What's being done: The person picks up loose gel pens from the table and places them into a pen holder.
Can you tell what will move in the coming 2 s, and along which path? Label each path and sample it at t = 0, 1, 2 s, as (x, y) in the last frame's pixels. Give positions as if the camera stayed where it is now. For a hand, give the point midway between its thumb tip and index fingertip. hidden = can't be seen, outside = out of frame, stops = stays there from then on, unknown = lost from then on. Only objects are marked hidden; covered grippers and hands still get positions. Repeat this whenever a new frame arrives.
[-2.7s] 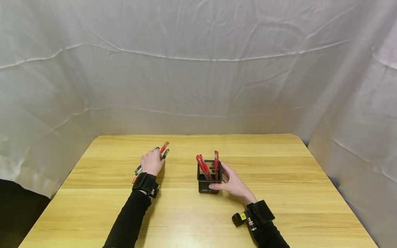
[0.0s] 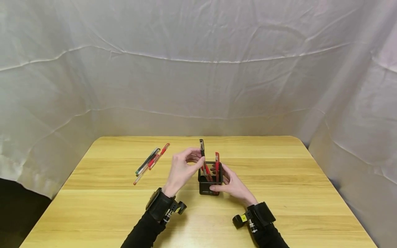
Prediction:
black gel pen: (203, 156) (213, 165) (213, 165)
left hand: (205, 156) (195, 153) (168, 166)

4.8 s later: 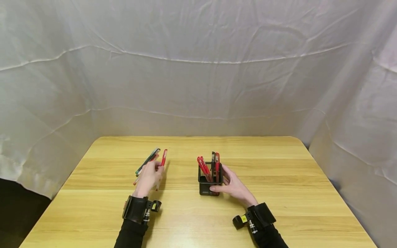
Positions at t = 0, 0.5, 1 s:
red gel pen: (162, 166) (172, 158) (184, 157)
left hand: (164, 167) (174, 158) (187, 159)

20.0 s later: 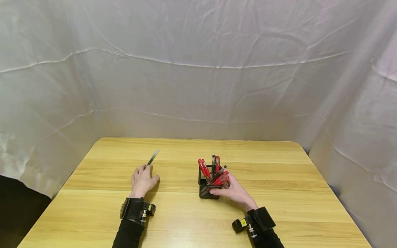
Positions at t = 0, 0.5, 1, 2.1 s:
green pen with clear cap: (149, 163) (151, 166) (152, 179) (156, 169)

